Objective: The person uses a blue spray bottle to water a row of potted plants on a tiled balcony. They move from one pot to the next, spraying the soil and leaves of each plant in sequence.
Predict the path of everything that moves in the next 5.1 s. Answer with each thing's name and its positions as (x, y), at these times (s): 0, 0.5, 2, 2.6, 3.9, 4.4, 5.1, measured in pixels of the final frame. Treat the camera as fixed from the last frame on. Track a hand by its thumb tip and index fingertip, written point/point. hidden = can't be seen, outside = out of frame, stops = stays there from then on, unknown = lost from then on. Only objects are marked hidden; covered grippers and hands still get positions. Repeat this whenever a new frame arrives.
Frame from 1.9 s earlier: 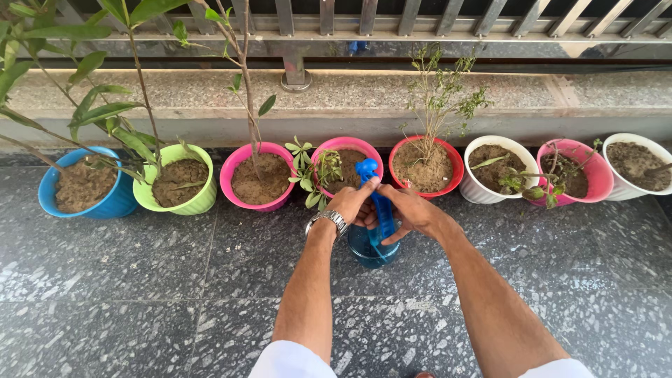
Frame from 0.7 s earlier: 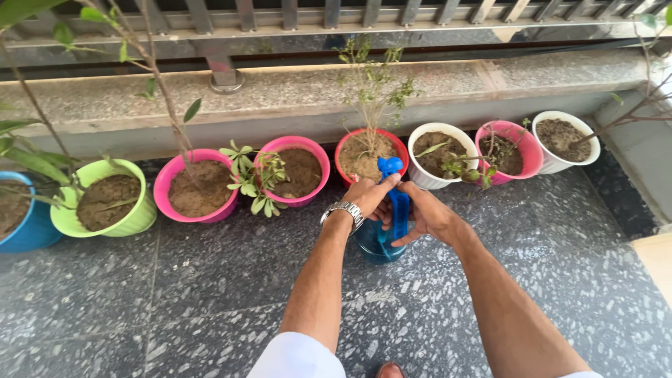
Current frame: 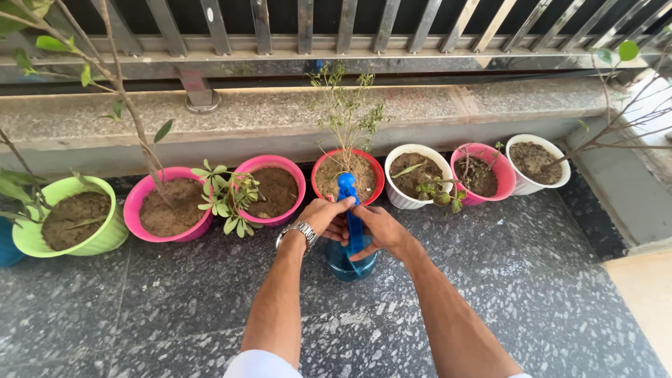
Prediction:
blue spray bottle: (351, 235) (332, 242) (334, 237) stops
left hand: (352, 198)/(348, 219) (340, 199)/(335, 222) (347, 194)/(339, 222) (339, 192)/(332, 219) (338, 195)/(333, 218) (337, 188)/(331, 217) (340, 195)/(334, 217)
right hand: (353, 203)/(345, 219) (340, 202)/(331, 227) (348, 200)/(330, 221) (345, 198)/(326, 220) stops

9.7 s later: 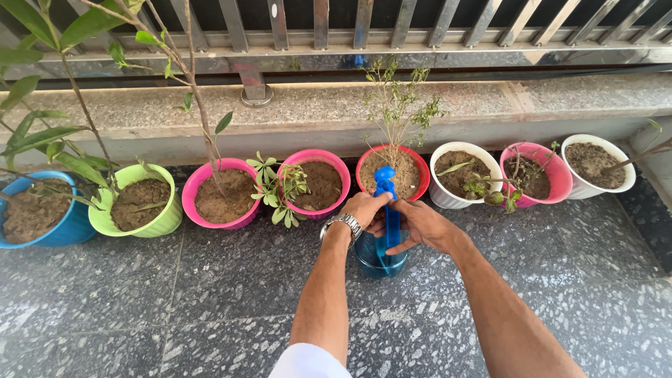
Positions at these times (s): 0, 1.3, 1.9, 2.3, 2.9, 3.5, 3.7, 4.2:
blue spray bottle: (383, 232) (385, 232) (385, 230) (385, 230) (386, 229) (389, 230) (390, 232) (436, 229)
left hand: (392, 193)/(386, 215) (388, 191)/(385, 218) (388, 188)/(384, 215) (393, 193)/(386, 213) (389, 187)/(386, 214) (389, 188)/(387, 214) (395, 193)/(388, 217) (447, 191)/(434, 215)
right hand: (395, 197)/(377, 209) (398, 195)/(380, 217) (398, 193)/(380, 216) (395, 199)/(379, 211) (395, 193)/(378, 215) (398, 195)/(382, 213) (400, 198)/(384, 215) (455, 192)/(427, 215)

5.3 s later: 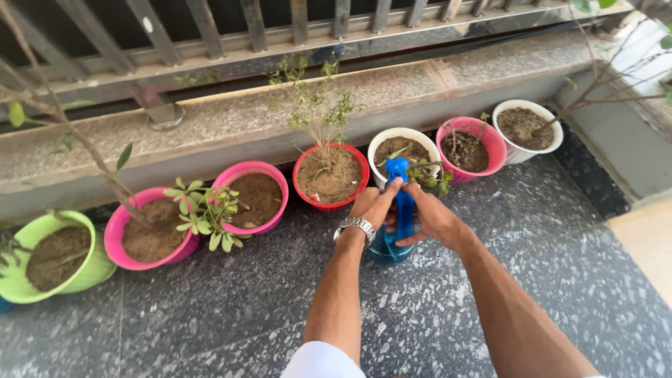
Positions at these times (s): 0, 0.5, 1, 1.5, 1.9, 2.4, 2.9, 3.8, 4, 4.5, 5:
blue spray bottle: (395, 218) (455, 199) (502, 200) (486, 190) (471, 190) (462, 192) (474, 193) (485, 194) stops
left hand: (400, 179)/(393, 208) (400, 169)/(419, 187) (389, 164)/(397, 178) (400, 144)/(404, 161) (391, 141)/(397, 157) (381, 156)/(390, 169) (388, 144)/(395, 158) (404, 149)/(404, 154) (416, 142)/(411, 144) (404, 157)/(403, 161) (398, 157)/(393, 162)
right hand: (408, 182)/(389, 202) (500, 150)/(495, 180) (516, 153)/(519, 181) (488, 143)/(496, 169) (475, 142)/(483, 167) (478, 139)/(482, 168) (479, 144)/(485, 170) (476, 154)/(479, 178) (472, 159)/(473, 177) (470, 156)/(473, 176) (481, 161)/(486, 187)

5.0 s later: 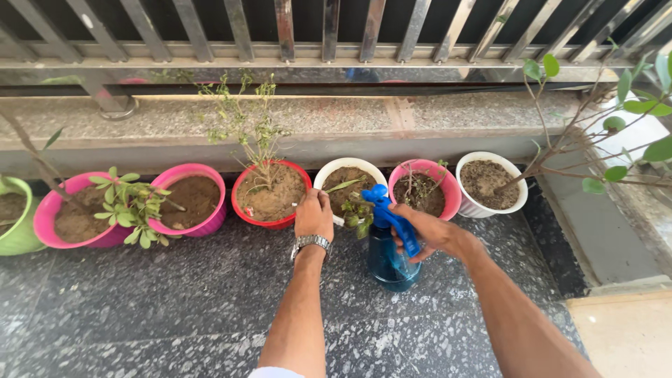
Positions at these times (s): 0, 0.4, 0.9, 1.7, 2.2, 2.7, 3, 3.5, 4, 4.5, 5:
left hand: (322, 190)/(321, 194) (322, 192)/(324, 196) (329, 194)/(327, 200) (331, 202)/(331, 200) (330, 204)/(332, 201) (383, 188)/(382, 178) (378, 161)/(379, 149) (379, 168)/(384, 158) (390, 180)/(399, 169) (380, 195)/(392, 186) (385, 194)/(396, 176)
right hand: (395, 210)/(399, 236) (398, 207)/(399, 228) (395, 209)/(397, 228) (390, 205)/(393, 227) (394, 201)/(395, 225) (395, 205)/(394, 225) (395, 202)/(398, 234) (396, 204)/(402, 229) (407, 201)/(409, 225) (403, 203)/(404, 228) (406, 201)/(404, 222)

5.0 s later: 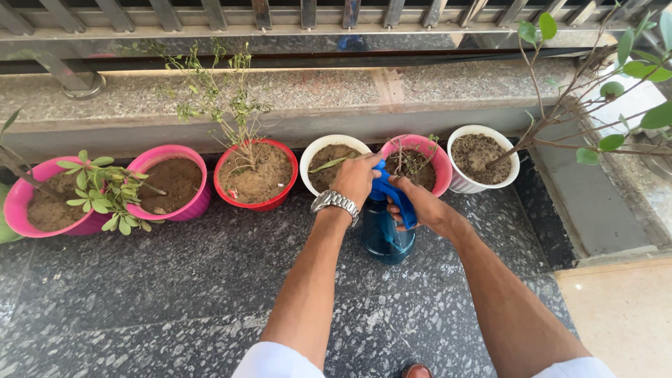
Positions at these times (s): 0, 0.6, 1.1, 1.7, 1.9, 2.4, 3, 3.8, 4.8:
left hand: (373, 172)/(384, 153) (378, 171)/(383, 155) (362, 132)/(364, 122) (335, 158)/(336, 152) (320, 164)/(321, 164) (328, 171)/(329, 174) (325, 176)/(324, 180) (322, 177)/(320, 181) (329, 177)/(326, 180)
right hand: (394, 179)/(392, 201) (392, 179)/(387, 202) (392, 180)/(395, 205) (391, 176)/(394, 199) (387, 181)/(388, 200) (384, 181)/(387, 203) (381, 185)/(386, 208) (383, 189)/(385, 207) (377, 186)/(381, 205)

